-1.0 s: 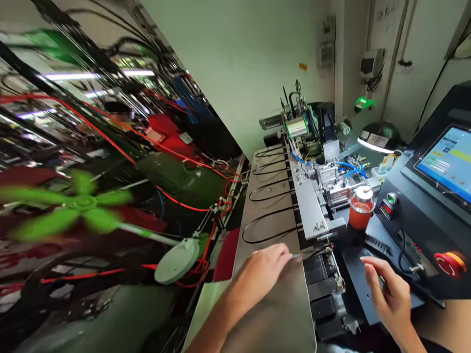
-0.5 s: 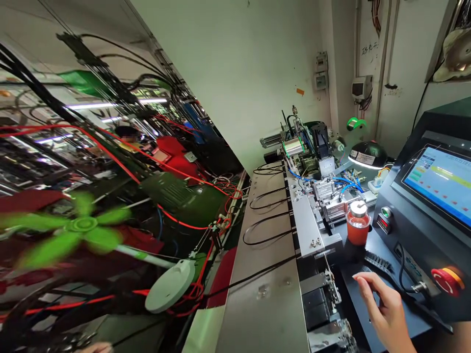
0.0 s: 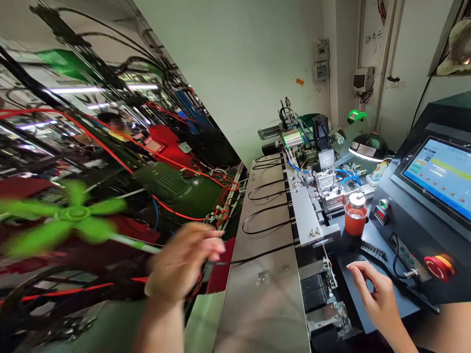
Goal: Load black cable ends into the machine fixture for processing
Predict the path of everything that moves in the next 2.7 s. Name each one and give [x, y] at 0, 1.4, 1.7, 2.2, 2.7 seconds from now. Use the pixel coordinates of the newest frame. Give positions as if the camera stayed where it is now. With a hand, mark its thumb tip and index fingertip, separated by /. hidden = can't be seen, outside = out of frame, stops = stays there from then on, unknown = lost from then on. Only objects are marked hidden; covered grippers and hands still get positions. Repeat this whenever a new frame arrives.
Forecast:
black cable: [233, 262] [243, 281] [242, 282] [242, 281] [236, 280]
left hand: [217, 236]/[226, 239] [324, 264]/[326, 280] [321, 263]/[325, 278] [323, 264]/[327, 278] [324, 270]/[331, 266]
right hand: [355, 274]/[349, 276] [351, 268]/[349, 276] [354, 265]/[355, 277] [336, 259]/[341, 274] [333, 258]/[339, 272]

